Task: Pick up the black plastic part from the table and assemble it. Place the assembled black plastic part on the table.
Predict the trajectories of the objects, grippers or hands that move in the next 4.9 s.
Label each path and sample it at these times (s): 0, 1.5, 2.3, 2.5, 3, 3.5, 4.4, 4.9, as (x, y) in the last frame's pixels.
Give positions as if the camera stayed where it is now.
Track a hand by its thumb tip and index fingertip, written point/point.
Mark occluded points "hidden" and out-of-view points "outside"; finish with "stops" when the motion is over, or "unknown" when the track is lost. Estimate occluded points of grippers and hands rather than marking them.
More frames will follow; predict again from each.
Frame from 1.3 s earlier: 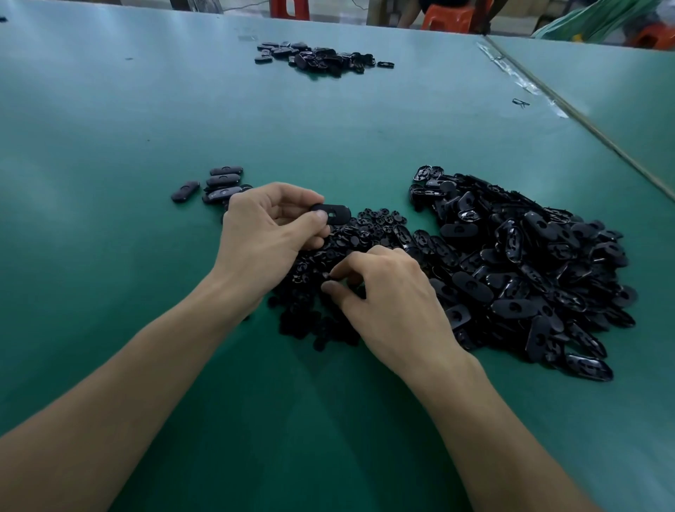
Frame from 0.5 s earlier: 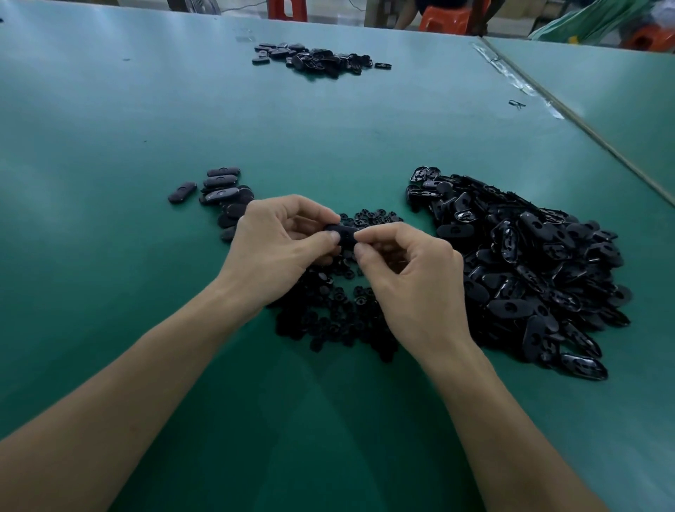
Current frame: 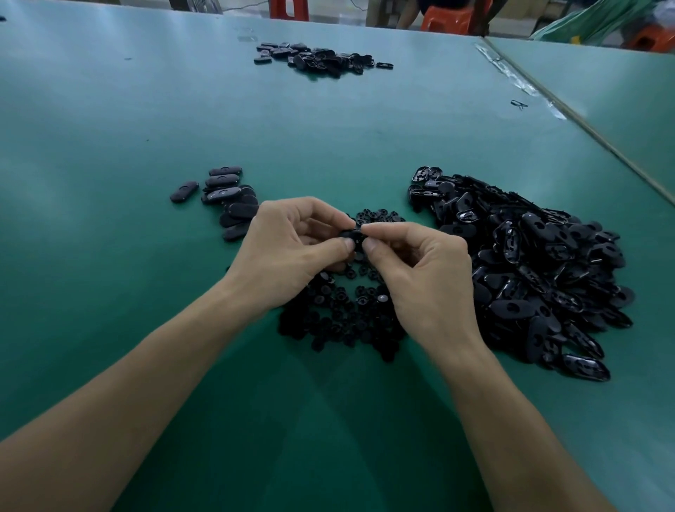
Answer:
black oval plastic plate: (354, 238) (353, 239) (351, 240) (353, 241) (352, 243) (353, 245) (354, 242) (266, 200)
left hand: (348, 246)/(350, 231) (353, 247)/(359, 235) (354, 250)/(355, 233) (355, 252)/(358, 234) (354, 253)/(359, 236) (355, 256)/(358, 238) (355, 245)/(356, 229) (263, 191)/(258, 183)
right hand: (366, 239)/(360, 227) (361, 247)/(359, 241) (363, 246)/(361, 233) (361, 250)/(364, 239) (363, 252)/(364, 248) (360, 255)/(362, 246) (374, 244)/(367, 232) (435, 253)/(443, 237)

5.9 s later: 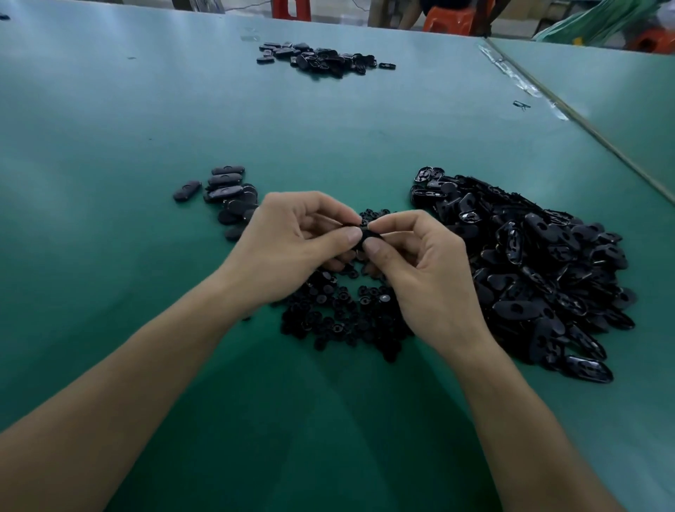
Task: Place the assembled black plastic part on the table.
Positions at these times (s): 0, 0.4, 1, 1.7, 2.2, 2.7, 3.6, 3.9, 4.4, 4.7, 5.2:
black oval plastic plate: (364, 235) (339, 216) (337, 211) (331, 223) (354, 235) (360, 240) (347, 235) (344, 233) (356, 240) (358, 243) (323, 209)
small round black plastic cap: hidden hidden hidden (358, 249) (367, 239) (367, 246) hidden hidden hidden hidden hidden
left hand: (354, 236)/(357, 227) (326, 210)/(331, 204) (339, 209)/(347, 199) (330, 217)/(330, 204) (345, 230)/(340, 223) (356, 244)/(359, 231) (351, 243)/(354, 228) (352, 241)/(352, 224) (359, 251)/(362, 232) (362, 252)/(363, 237) (319, 211)/(319, 196)
right hand: (367, 242)/(370, 232) (353, 260)/(357, 258) (334, 270)/(335, 266) (368, 245)/(351, 235) (372, 235)/(368, 233) (372, 241)/(370, 239) (360, 244)/(352, 231) (364, 245)/(356, 228) (365, 250)/(367, 245) (370, 253)/(372, 255) (443, 233)/(433, 212)

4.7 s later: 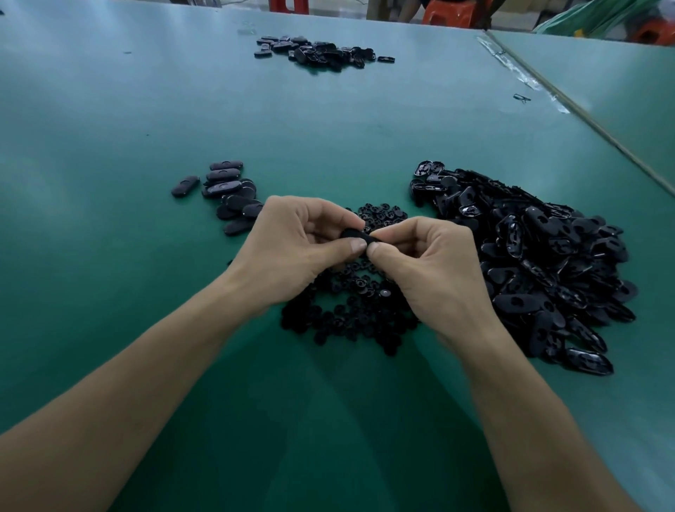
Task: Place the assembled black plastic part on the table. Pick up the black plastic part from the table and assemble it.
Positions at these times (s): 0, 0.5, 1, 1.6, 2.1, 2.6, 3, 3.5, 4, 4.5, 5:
black oval plastic plate: (358, 236) (321, 202) (255, 205) stops
black oval plastic plate: hidden hidden hidden (407, 229) (360, 230) (356, 228) (344, 219) (330, 204) (340, 215) (359, 228) (357, 233)
small round black plastic cap: hidden hidden hidden hidden hidden hidden hidden (343, 265) (370, 233) (367, 236) hidden
left hand: (362, 247)/(363, 231) (319, 206)/(318, 190) (257, 192)/(254, 185) (306, 198)/(305, 197) (359, 234)/(353, 232) (356, 229)/(352, 225) (352, 221)/(351, 212) (345, 206)/(342, 198) (339, 213)/(333, 204) (357, 240)/(358, 223) (357, 245)/(361, 229)
right hand: (369, 247)/(371, 249) (443, 227)/(432, 205) (449, 239)/(450, 237) (413, 213)/(404, 219) (379, 237)/(378, 225) (373, 233)/(369, 219) (361, 243)/(360, 227) (345, 259)/(342, 260) (371, 234)/(363, 221) (367, 236)/(367, 226) (366, 239)/(365, 236)

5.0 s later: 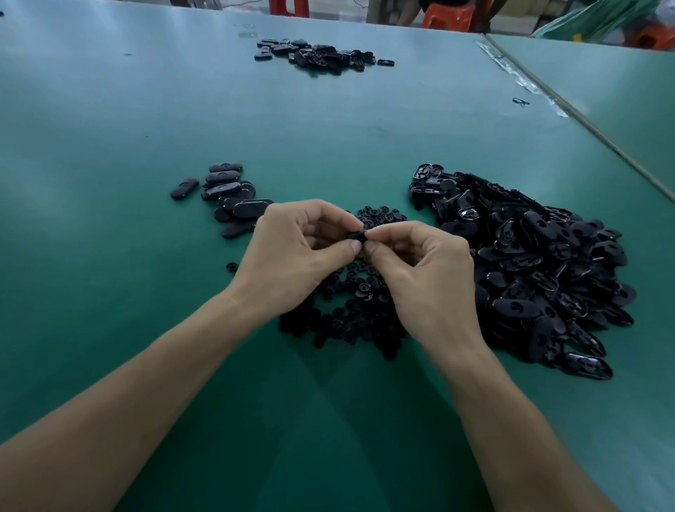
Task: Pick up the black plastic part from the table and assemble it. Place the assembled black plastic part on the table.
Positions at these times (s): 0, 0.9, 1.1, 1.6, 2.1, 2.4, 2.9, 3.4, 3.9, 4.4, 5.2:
black oval plastic plate: (356, 236) (353, 235) (354, 237) (351, 240) (256, 189) (246, 196) (243, 200) (239, 205) stops
black oval plastic plate: hidden hidden hidden hidden (422, 250) (418, 251) (380, 233) (360, 227) (364, 218) (336, 207) (353, 227)
left hand: (357, 248)/(361, 232) (359, 245)/(359, 227) (357, 248)/(363, 228) (356, 250)/(356, 233) (249, 182)/(253, 172) (246, 188)/(241, 180) (314, 196)/(313, 197) (343, 215)/(345, 212) (357, 221)/(355, 204) (336, 217)/(337, 181) (346, 230)/(346, 214)
right hand: (366, 242)/(364, 239) (365, 245)/(365, 231) (363, 247)/(368, 240) (362, 247)/(362, 239) (408, 240)/(422, 226) (399, 250)/(419, 232) (376, 243)/(384, 228) (362, 243)/(371, 214) (376, 228)/(381, 223) (345, 278)/(354, 265) (368, 243)/(369, 231)

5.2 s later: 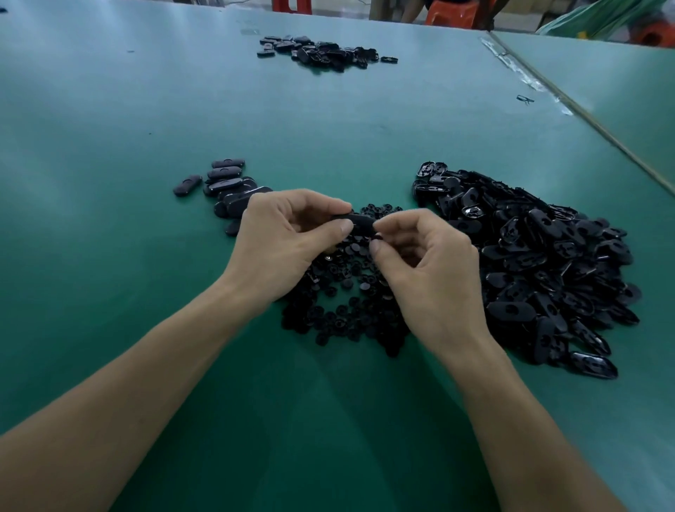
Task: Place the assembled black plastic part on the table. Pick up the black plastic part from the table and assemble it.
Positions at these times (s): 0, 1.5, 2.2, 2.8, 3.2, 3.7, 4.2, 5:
black oval plastic plate: (356, 224) (357, 236) (357, 229) (360, 238) (338, 217) (254, 197) (252, 199) (249, 203)
black oval plastic plate: hidden hidden hidden hidden (402, 279) (403, 275) (407, 242) (369, 236)
left hand: (349, 227)/(349, 211) (360, 245)/(368, 228) (359, 241)/(363, 222) (363, 250)/(363, 227) (335, 223)/(337, 205) (260, 186)/(250, 185) (285, 184)/(280, 188) (355, 233)/(363, 225)
right hand: (372, 240)/(372, 228) (366, 243)/(366, 237) (366, 241)/(366, 225) (369, 246)/(371, 239) (415, 227)/(405, 213) (375, 277)/(388, 266) (386, 230)/(402, 238) (375, 234)/(381, 225)

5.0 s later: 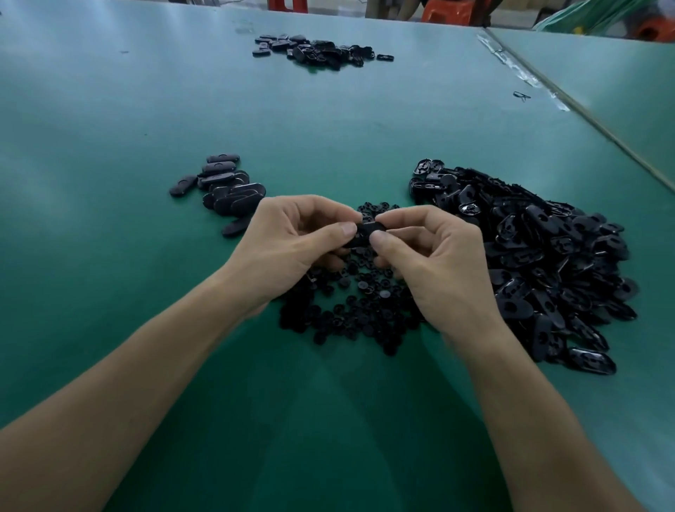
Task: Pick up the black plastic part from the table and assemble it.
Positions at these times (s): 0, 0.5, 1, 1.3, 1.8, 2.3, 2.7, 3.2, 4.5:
black oval plastic plate: (365, 233) (356, 218) (338, 200) (347, 204) (346, 208) (344, 215) (351, 221) (365, 226) (368, 225)
left hand: (351, 231)/(358, 223) (358, 227)/(356, 197) (338, 209)/(333, 169) (342, 215)/(347, 188) (341, 215)/(338, 199) (335, 213)/(338, 199) (340, 224)/(344, 207) (359, 238)/(362, 220) (363, 233)/(372, 216)
right hand: (371, 232)/(376, 222) (373, 228)/(379, 230) (349, 275)/(361, 273) (352, 274)/(352, 262) (355, 270)/(371, 263) (369, 237)/(372, 253) (373, 233)/(365, 224) (374, 230)/(378, 224) (369, 236)/(371, 232)

